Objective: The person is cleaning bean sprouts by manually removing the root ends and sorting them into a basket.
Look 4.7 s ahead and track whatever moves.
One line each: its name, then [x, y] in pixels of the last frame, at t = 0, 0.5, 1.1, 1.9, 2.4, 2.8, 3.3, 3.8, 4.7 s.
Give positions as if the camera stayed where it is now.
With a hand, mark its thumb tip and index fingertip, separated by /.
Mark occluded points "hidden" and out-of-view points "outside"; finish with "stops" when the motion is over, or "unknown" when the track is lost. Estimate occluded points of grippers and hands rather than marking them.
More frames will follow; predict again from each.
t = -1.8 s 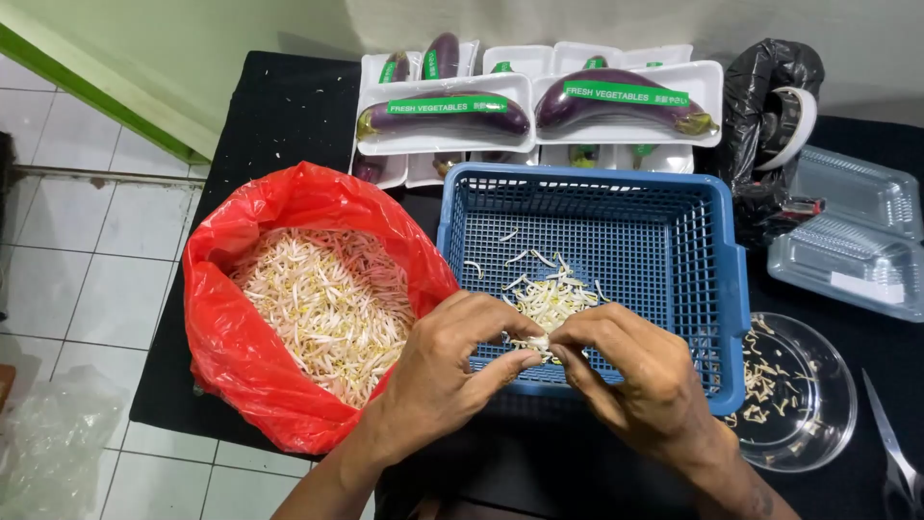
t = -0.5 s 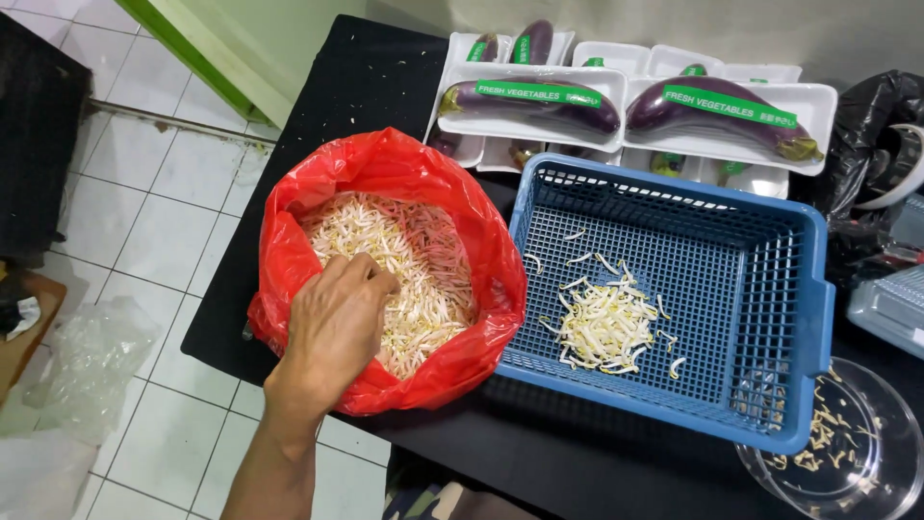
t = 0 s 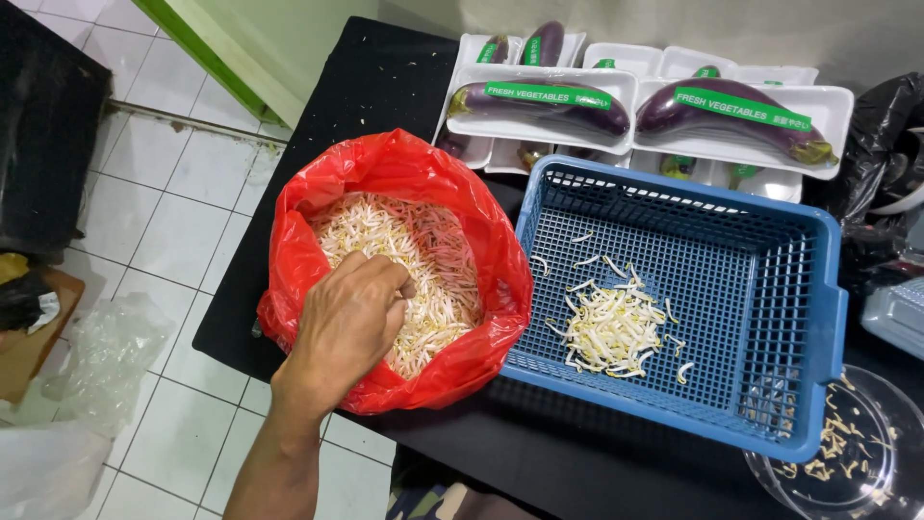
small bunch of bean sprouts: hidden [420, 284] [566, 323] [613, 328] [598, 337] [587, 319] [581, 304] [600, 322] [650, 352]
left hand: [398, 306]/[406, 304] [427, 294]/[436, 267] [559, 320]/[566, 309] [623, 339]/[624, 318] [630, 350]/[629, 340] [627, 335]/[623, 329] [554, 240]/[646, 258] [550, 258]/[652, 258] [668, 361]/[667, 356]

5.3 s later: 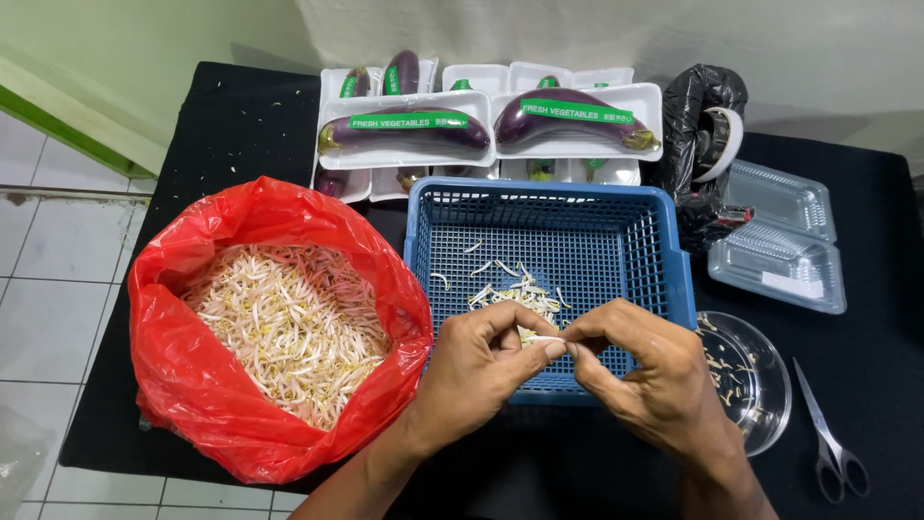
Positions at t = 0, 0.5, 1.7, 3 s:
small bunch of bean sprouts: [543, 339] hidden [515, 338] [530, 338]
left hand: [561, 346]/[556, 343] [538, 283]/[557, 277] [560, 325]/[568, 326] [494, 273]/[542, 269]
right hand: [566, 348]/[567, 345] [719, 353]/[701, 365] [570, 335]/[571, 325] [576, 366]/[575, 332]

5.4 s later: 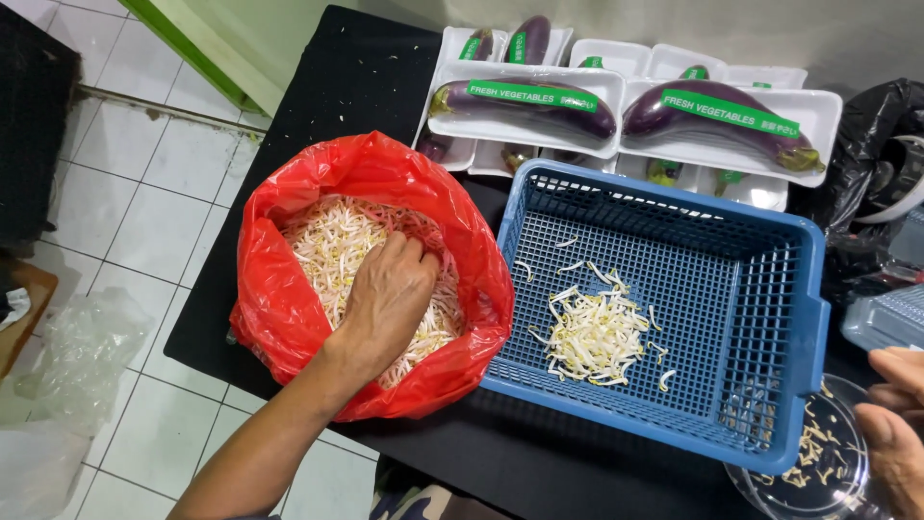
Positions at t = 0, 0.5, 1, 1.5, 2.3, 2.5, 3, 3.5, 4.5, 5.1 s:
small bunch of bean sprouts: hidden hidden [452, 268] [416, 266] [581, 310] [552, 313] [612, 312] [554, 338] [620, 332] [633, 355]
left hand: [407, 271]/[421, 272] [401, 272]/[414, 279] [427, 276]/[435, 269] [402, 280]/[402, 276] [575, 310]/[599, 298] [549, 291]/[580, 302] [607, 323]/[606, 319] [611, 352]/[610, 357] [586, 274]/[652, 284] [638, 307]/[687, 313]

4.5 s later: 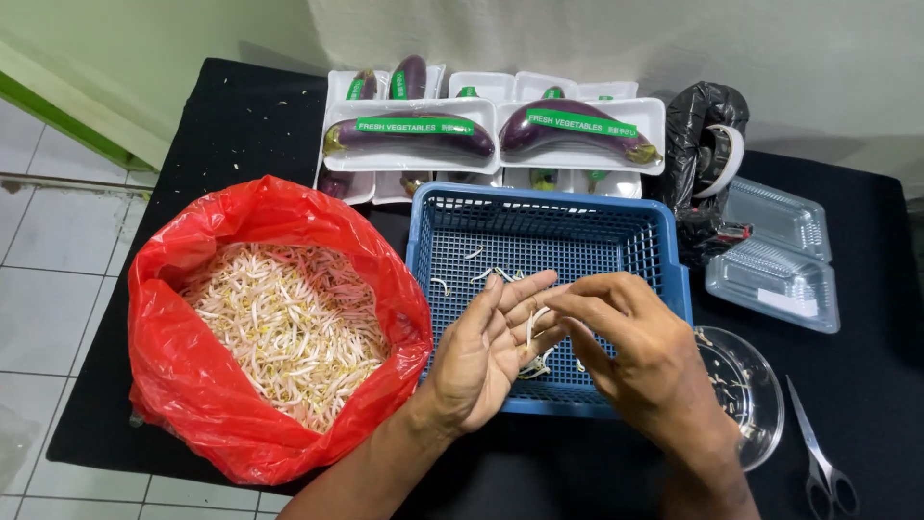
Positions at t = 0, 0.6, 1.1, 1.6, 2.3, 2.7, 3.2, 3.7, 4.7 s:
small bunch of bean sprouts: [533, 324] [549, 342] [560, 319] [543, 319] [513, 335] [513, 330] [527, 332] [542, 333] hidden
left hand: [493, 277]/[553, 277] [543, 298]/[585, 296] [566, 319]/[574, 322] [562, 320]/[563, 316] [520, 293]/[534, 301] [515, 288]/[526, 290] [502, 293]/[526, 305] [536, 326]/[533, 331] [753, 376]/[775, 400]
right hand: [562, 325]/[553, 296] [619, 331]/[610, 318] [598, 332]/[590, 320] [572, 324]/[573, 314] [597, 308]/[586, 289] [512, 346]/[531, 327] [559, 335]/[558, 338] [548, 345]/[550, 327] [904, 386]/[882, 364]

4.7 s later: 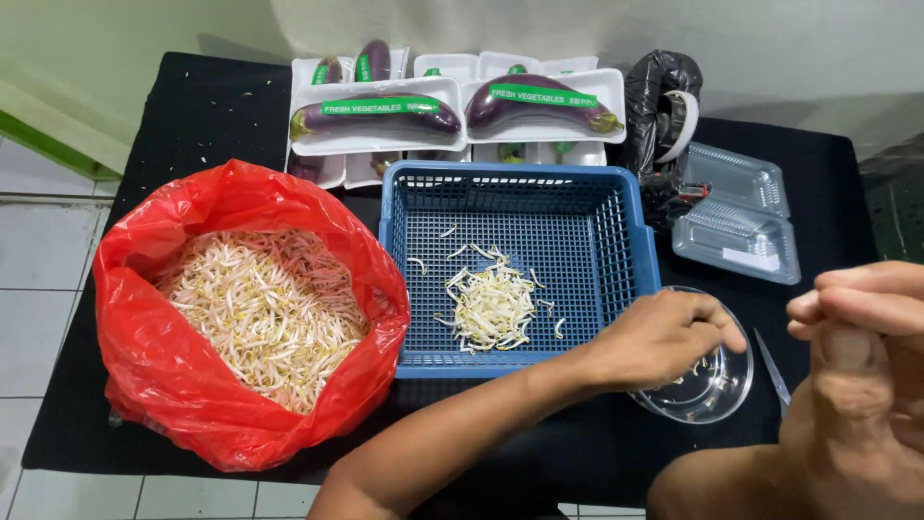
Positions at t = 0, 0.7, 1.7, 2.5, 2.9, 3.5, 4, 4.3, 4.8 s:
single bean sprout: hidden hidden [409, 292] [478, 330] hidden hidden hidden hidden hidden
small bunch of bean sprouts: hidden hidden hidden hidden hidden hidden hidden [237, 316] [443, 303]
left hand: [715, 328]/[737, 349] [389, 299]/[420, 282] [397, 298]/[391, 286] [475, 327]/[473, 328] [381, 303]/[377, 292] [261, 326]/[255, 317] [214, 332]/[224, 342] [244, 320]/[237, 316] [436, 308]/[437, 303]
right hand: [836, 309]/[817, 293] [711, 318]/[700, 253] [450, 316]/[445, 272] [488, 341]/[482, 337] unknown

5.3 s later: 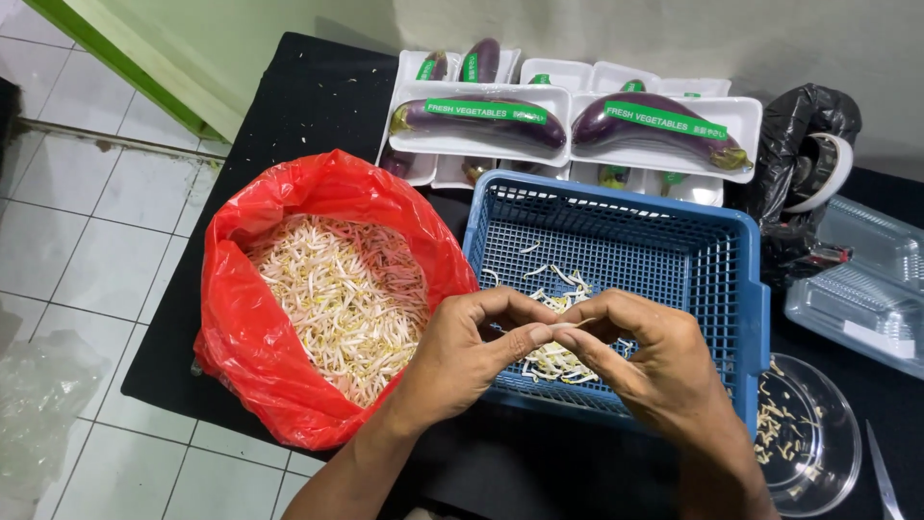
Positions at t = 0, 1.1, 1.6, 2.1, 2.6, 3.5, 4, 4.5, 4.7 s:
small bunch of bean sprouts: [560, 328] [549, 307] [581, 305] [586, 325] hidden hidden hidden hidden hidden
small bunch of bean sprouts: hidden hidden hidden hidden hidden [382, 261] [568, 343] [565, 334] [566, 335]
left hand: [554, 329]/[559, 324] [550, 310]/[549, 304] [567, 312]/[568, 309] [589, 331]/[578, 318] [511, 337]/[514, 308] [364, 269]/[371, 261] [569, 355]/[570, 360] [550, 302]/[605, 323] [548, 297]/[605, 317]
right hand: [558, 341]/[559, 330] [627, 307]/[619, 306] [600, 315]/[599, 299] [588, 333]/[590, 327] [816, 410]/[803, 415] [767, 378]/[774, 324] [570, 366]/[567, 322] [614, 374]/[623, 310] [619, 361]/[622, 330]

